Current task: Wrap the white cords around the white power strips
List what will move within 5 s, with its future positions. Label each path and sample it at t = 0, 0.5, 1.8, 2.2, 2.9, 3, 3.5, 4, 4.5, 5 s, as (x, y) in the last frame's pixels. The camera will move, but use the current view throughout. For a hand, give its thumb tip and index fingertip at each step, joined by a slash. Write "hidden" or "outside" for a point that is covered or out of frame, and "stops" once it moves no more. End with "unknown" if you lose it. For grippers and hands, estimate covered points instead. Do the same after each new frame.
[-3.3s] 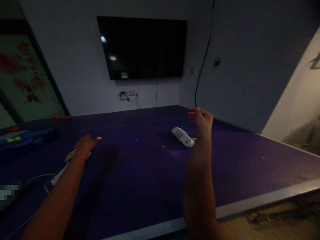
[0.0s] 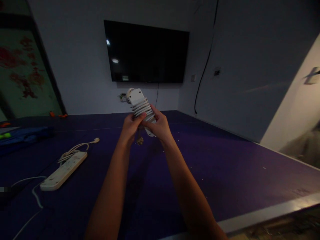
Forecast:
white power strip with blue sockets and cord: (142, 111) (126, 111) (135, 124) (136, 125) (130, 124) (129, 124) (136, 122) (147, 125) (140, 125) (142, 127)
left hand: (147, 113)/(144, 115) (127, 110)/(128, 113) (125, 111)/(137, 117) (127, 113)/(135, 117) (127, 117)/(136, 115) (126, 116)/(136, 114) (132, 114)/(142, 111) (139, 114)/(146, 118) (135, 118)/(143, 116) (138, 117)/(146, 115)
right hand: (141, 123)/(148, 105) (143, 126)/(139, 113) (158, 112)/(152, 110) (166, 111)/(160, 108) (165, 123)/(165, 122) (162, 127)/(163, 126) (147, 124)/(144, 125) (162, 111)/(159, 111) (168, 107)/(164, 108) (168, 107)/(165, 107)

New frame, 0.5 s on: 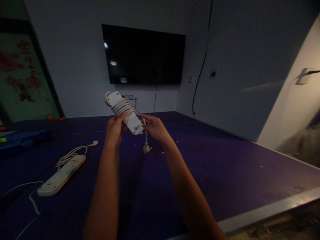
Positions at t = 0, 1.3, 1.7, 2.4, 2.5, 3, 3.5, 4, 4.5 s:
white power strip with blue sockets and cord: (125, 113) (133, 126) (135, 127) (128, 126) (128, 126) (134, 124) (146, 127) (139, 126) (141, 129)
left hand: (126, 112)/(127, 115) (124, 113)/(135, 119) (126, 115)/(134, 119) (126, 119)/(134, 117) (125, 118)/(134, 115) (131, 116)/(141, 113) (137, 116)/(144, 120) (134, 120)/(141, 118) (137, 119)/(145, 117)
right hand: (142, 128)/(138, 114) (156, 113)/(150, 111) (164, 112)/(159, 110) (164, 125)/(164, 123) (161, 128)/(161, 127) (146, 125)/(143, 127) (160, 112)/(157, 113) (166, 109)/(162, 109) (166, 108)/(163, 108)

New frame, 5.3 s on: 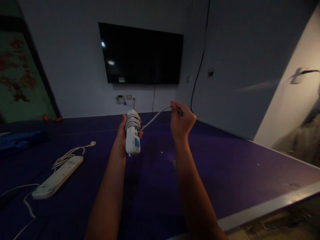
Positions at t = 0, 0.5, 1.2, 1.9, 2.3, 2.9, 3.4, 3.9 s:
white power strip with blue sockets and cord: (133, 132) (135, 131) (133, 129) (126, 128) (132, 128) (135, 130) stops
left hand: (125, 115)/(141, 122) (126, 117)/(142, 122) (131, 120)/(139, 119) (124, 118)/(131, 116) (129, 118)/(138, 116) (131, 119)/(140, 119) (130, 118)/(141, 121) (129, 117)/(141, 121)
right hand: (174, 104)/(169, 103) (186, 105)/(183, 106) (181, 113)/(179, 115) (173, 121)/(171, 123) (149, 127)/(145, 121) (144, 128)/(143, 129) (147, 121)/(147, 122) (156, 115)/(156, 117)

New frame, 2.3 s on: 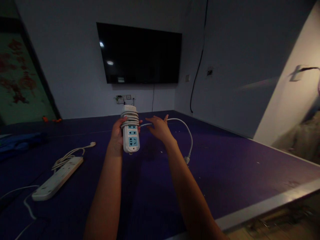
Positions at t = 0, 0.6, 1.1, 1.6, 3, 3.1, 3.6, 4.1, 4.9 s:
left hand: (127, 118)/(136, 116) (130, 119)/(139, 119) (129, 118)/(140, 121) (128, 117)/(140, 121) (136, 127)/(139, 122) (129, 122)/(138, 118) (130, 118)/(144, 119) (135, 124)/(142, 117) (131, 120)/(143, 115)
right hand: (148, 127)/(144, 121) (144, 128)/(142, 129) (146, 121)/(146, 122) (155, 115)/(155, 117) (176, 108)/(175, 111) (178, 108)/(178, 110) (189, 108)/(187, 110) (181, 118)/(181, 120) (140, 119)/(141, 132)

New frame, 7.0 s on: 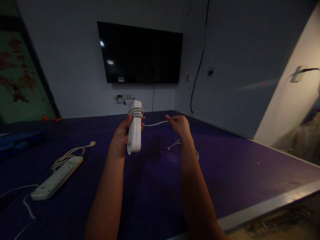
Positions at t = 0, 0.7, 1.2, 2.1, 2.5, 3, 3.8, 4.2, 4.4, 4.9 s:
white power strip with blue sockets and cord: (135, 126) (137, 125) (133, 126) (140, 130) (134, 129) (138, 129) (139, 124) (138, 124) (140, 124) (143, 129)
left hand: (133, 114)/(141, 114) (133, 113)/(141, 112) (129, 112)/(141, 114) (141, 116)/(145, 122) (130, 115)/(143, 118) (137, 116)/(148, 121) (139, 119)/(146, 117) (137, 118)/(145, 116) (138, 117)/(146, 116) (143, 120)/(148, 122)
right hand: (166, 117)/(168, 125) (141, 128)/(135, 126) (137, 125)/(138, 127) (143, 128)/(147, 119) (151, 120)/(149, 115) (164, 111)/(161, 110) (171, 122)/(169, 120) (152, 120)/(151, 128) (146, 116)/(147, 129) (146, 121)/(152, 122)

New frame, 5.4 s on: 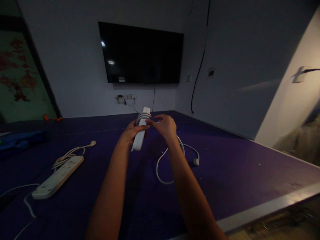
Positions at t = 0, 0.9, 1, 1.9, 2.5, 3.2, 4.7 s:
white power strip with blue sockets and cord: (141, 129) (137, 133) (136, 132) (134, 126) (140, 133) (129, 127) (139, 126)
left hand: (150, 127)/(145, 120) (138, 125)/(141, 126) (138, 125)/(141, 124) (131, 118)/(144, 115) (149, 132)/(147, 125) (127, 117)/(137, 116) (146, 127)/(141, 120)
right hand: (147, 120)/(154, 120) (169, 107)/(170, 111) (169, 107)/(170, 111) (142, 121)/(142, 128) (145, 123)/(153, 125) (156, 114)/(158, 117) (152, 118)/(154, 120)

